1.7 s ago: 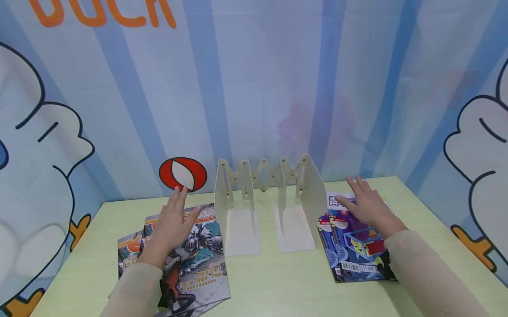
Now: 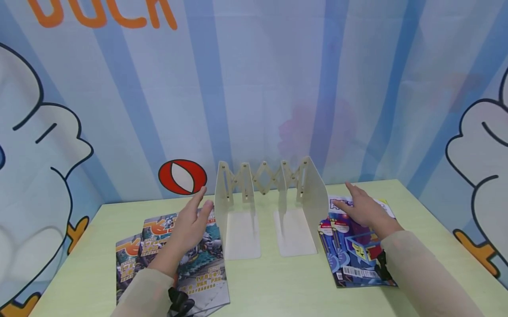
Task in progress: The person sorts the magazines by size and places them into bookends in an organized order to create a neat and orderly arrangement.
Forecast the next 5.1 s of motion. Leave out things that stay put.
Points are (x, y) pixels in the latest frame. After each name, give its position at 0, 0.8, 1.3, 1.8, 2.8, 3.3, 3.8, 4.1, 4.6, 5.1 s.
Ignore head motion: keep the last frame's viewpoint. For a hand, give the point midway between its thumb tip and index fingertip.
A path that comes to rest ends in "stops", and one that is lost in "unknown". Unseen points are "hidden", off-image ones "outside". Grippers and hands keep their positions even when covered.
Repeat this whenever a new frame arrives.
purple magazine with yellow back cover: (364, 242) (364, 242) (364, 242) (364, 242) (362, 244) (365, 244) (369, 244) (371, 244) (376, 242) (382, 244)
left hand: (213, 191) (222, 189) (222, 190) (221, 186) (222, 181) stops
right hand: (332, 190) (329, 191) (326, 194) (321, 194) (316, 200) unknown

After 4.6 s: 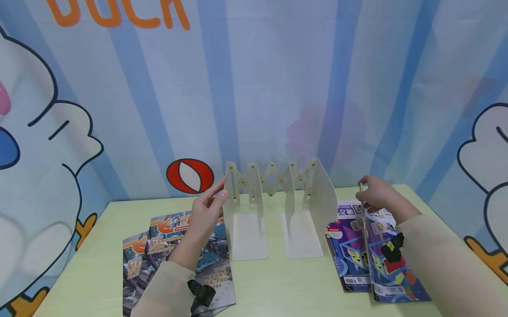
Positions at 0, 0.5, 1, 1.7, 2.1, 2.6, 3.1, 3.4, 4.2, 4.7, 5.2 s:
purple magazine with yellow back cover: (385, 247) (392, 249) (396, 250) (396, 249) (398, 250) (399, 242) (397, 236) (396, 232) (384, 228) (376, 228) (376, 231)
right hand: (348, 188) (355, 186) (367, 184) (378, 185) (384, 185) (393, 180) (396, 176) (396, 175) (401, 174) (400, 176) (400, 181)

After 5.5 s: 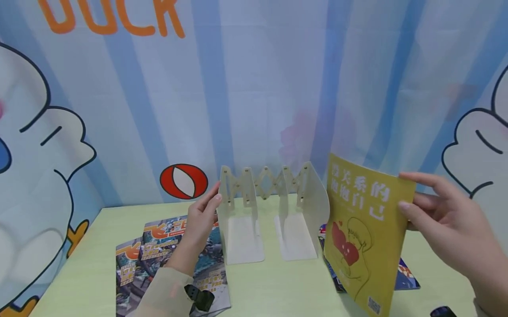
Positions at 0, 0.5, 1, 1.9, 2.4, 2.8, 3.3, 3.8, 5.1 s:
purple magazine with yellow back cover: (364, 234) (365, 240) (373, 239) (368, 239) (356, 234) (347, 228) (339, 220) (328, 218) (309, 221)
right hand: (387, 186) (389, 192) (405, 192) (409, 196) (389, 199) (378, 198) (370, 198) (356, 198) (331, 202)

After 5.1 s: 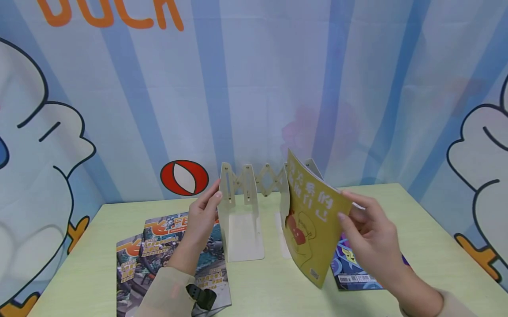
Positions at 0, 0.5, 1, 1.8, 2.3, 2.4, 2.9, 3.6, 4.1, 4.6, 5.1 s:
purple magazine with yellow back cover: (311, 219) (309, 217) (306, 217) (303, 212) (301, 209) stops
right hand: (334, 200) (328, 201) (322, 203) (314, 195) (308, 192) (307, 193) (303, 192) (304, 191) (300, 191) (297, 195) (302, 199)

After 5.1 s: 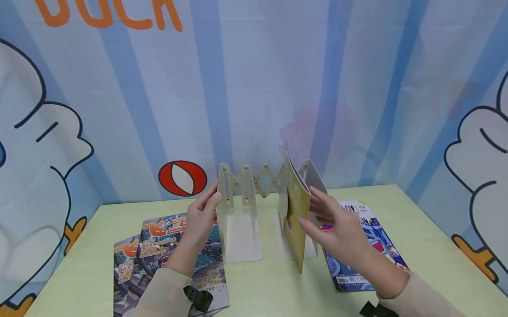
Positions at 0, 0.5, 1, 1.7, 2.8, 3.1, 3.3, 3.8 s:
right hand: (300, 200) (310, 203) (321, 199) (324, 202) (331, 198) (329, 200) (325, 202) (318, 202)

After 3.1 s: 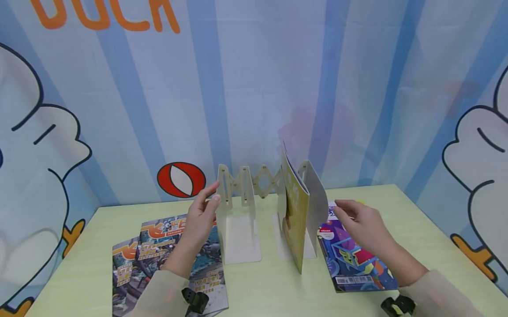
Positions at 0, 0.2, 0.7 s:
right hand: (328, 201) (324, 202) (317, 202)

